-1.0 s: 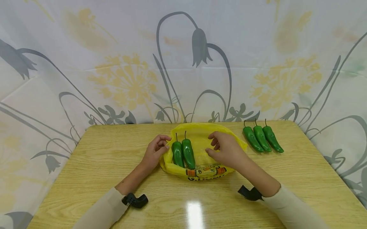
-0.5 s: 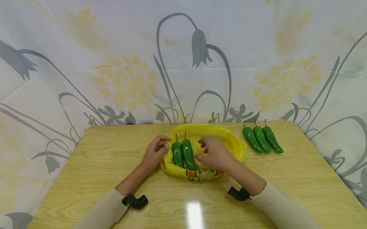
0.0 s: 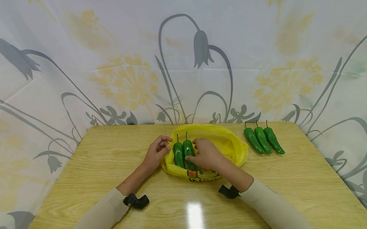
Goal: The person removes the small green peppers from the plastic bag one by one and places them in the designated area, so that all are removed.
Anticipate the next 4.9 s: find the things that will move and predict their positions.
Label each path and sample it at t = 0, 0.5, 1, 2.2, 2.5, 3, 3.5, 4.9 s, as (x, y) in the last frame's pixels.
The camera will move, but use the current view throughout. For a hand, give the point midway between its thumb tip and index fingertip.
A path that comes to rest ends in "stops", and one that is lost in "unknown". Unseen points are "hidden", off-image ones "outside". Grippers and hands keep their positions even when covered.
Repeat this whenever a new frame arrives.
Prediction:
small green pepper: (189, 154) (189, 154) (190, 153) (192, 151) (193, 151) (199, 147) (212, 142) (255, 128)
right hand: (191, 151) (190, 155) (192, 156) (195, 154) (195, 153) (201, 148) (213, 143) (256, 129)

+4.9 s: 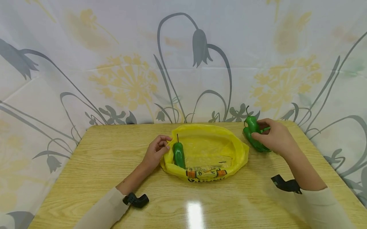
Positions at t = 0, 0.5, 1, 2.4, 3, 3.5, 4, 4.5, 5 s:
small green pepper: (254, 127) (266, 126) (277, 129) (282, 137) hidden hidden (282, 138) stops
right hand: (255, 128) (267, 125) (277, 126) (282, 133) unknown

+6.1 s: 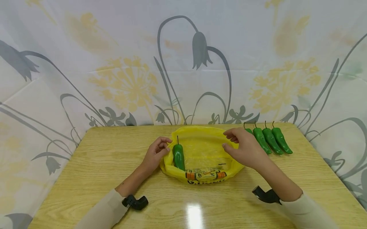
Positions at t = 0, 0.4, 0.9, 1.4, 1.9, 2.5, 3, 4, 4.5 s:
small green pepper: (179, 157) (179, 157) (179, 157) (179, 157) (179, 157) (180, 156) (182, 155) (185, 155) (187, 154)
right hand: (225, 140) (212, 145) (199, 151) (189, 154) (182, 156) (182, 159) (185, 161) (187, 161) (190, 160)

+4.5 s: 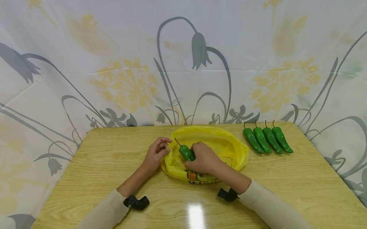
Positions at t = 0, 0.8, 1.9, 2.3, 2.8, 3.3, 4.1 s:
small green pepper: (188, 154) (193, 151) (212, 142) (226, 137) (242, 128) (256, 125) hidden
right hand: (190, 160) (195, 154) (214, 146) (227, 140) (242, 131) (256, 127) unknown

